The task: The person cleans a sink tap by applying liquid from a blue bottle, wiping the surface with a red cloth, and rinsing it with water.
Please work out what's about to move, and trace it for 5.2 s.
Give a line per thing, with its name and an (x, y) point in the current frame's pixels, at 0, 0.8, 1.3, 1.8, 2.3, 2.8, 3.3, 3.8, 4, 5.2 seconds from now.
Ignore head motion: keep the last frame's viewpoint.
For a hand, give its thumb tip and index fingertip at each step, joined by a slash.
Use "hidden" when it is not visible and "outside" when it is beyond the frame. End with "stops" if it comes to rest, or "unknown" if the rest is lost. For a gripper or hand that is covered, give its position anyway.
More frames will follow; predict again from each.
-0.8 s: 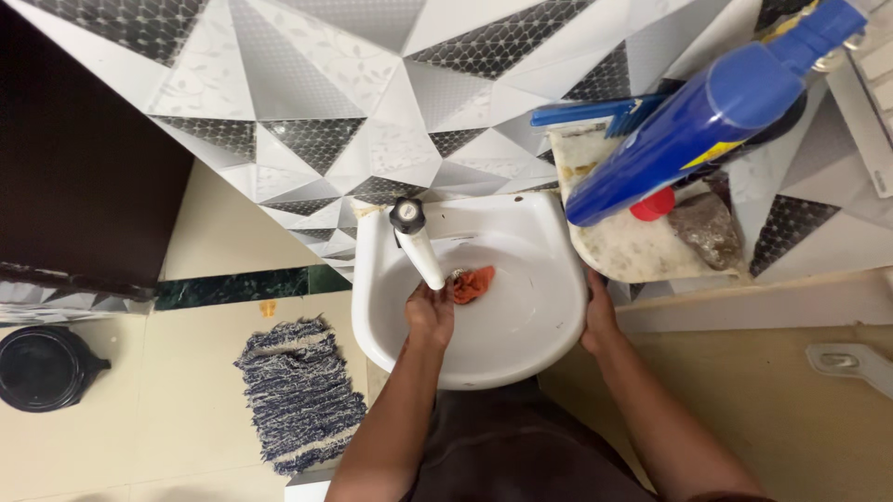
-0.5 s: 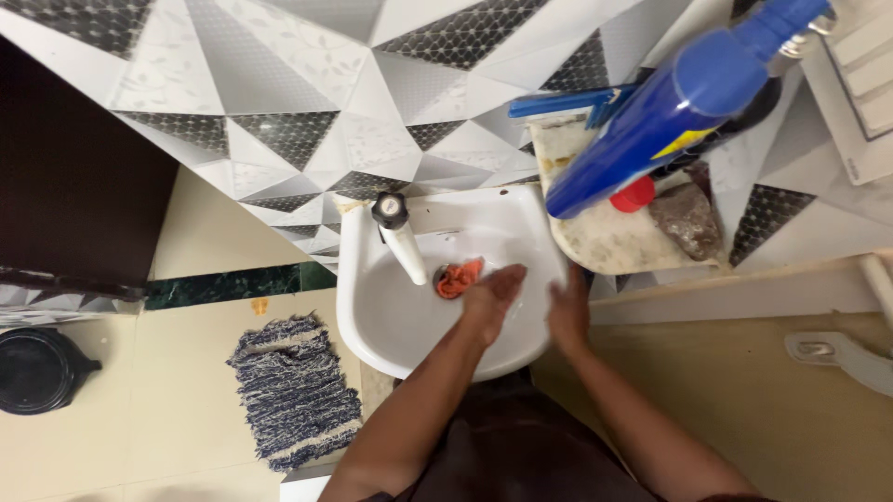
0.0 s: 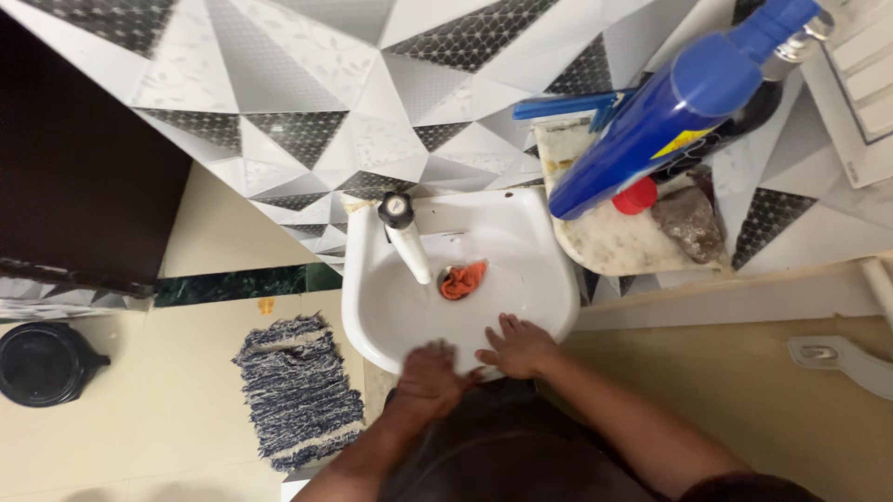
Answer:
red cloth: (463, 280) (463, 280) (463, 280) (463, 280) (463, 280) (463, 280) (463, 280) (463, 280) (463, 280) (498, 283)
left hand: (484, 373)/(450, 345) (388, 296)/(398, 288) (418, 292)/(426, 288) (398, 295)/(409, 294) (398, 318)/(396, 296) (450, 382)/(453, 364) (399, 356)/(418, 334) (427, 323)/(420, 330) (417, 321)/(415, 324) (417, 326)/(416, 337)
right hand: (480, 354)/(490, 329) (402, 275)/(400, 293) (450, 246)/(457, 247) (412, 283)/(408, 288) (382, 345)/(382, 320) (551, 334)/(531, 317) (431, 249)/(425, 236) (375, 229)/(387, 198) (386, 226)/(401, 203) (495, 289)/(493, 293)

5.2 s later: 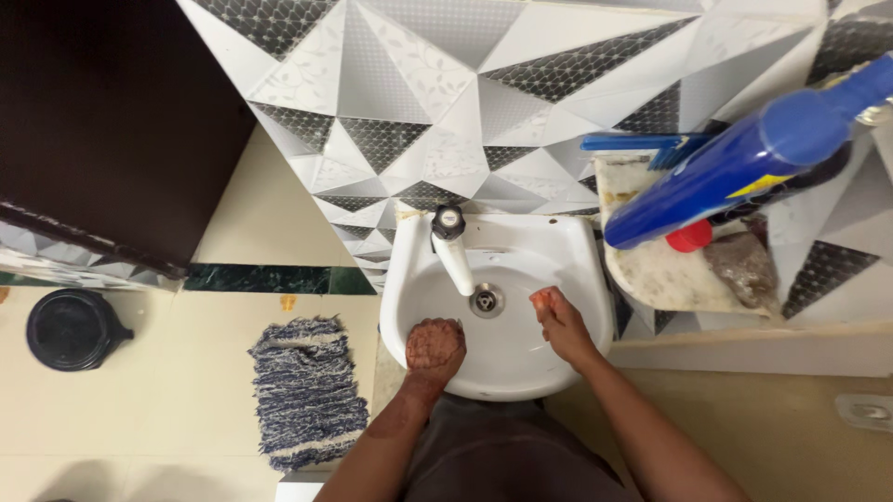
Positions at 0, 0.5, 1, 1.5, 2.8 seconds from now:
left hand: (457, 329)/(453, 340) (460, 333)/(453, 345) (456, 339)/(455, 343) (469, 336)/(459, 340) (712, 244)/(657, 160)
right hand: (538, 303)/(535, 308) (537, 299)/(530, 285) (540, 321)/(530, 310) (508, 333)/(519, 325) (519, 343)/(521, 322)

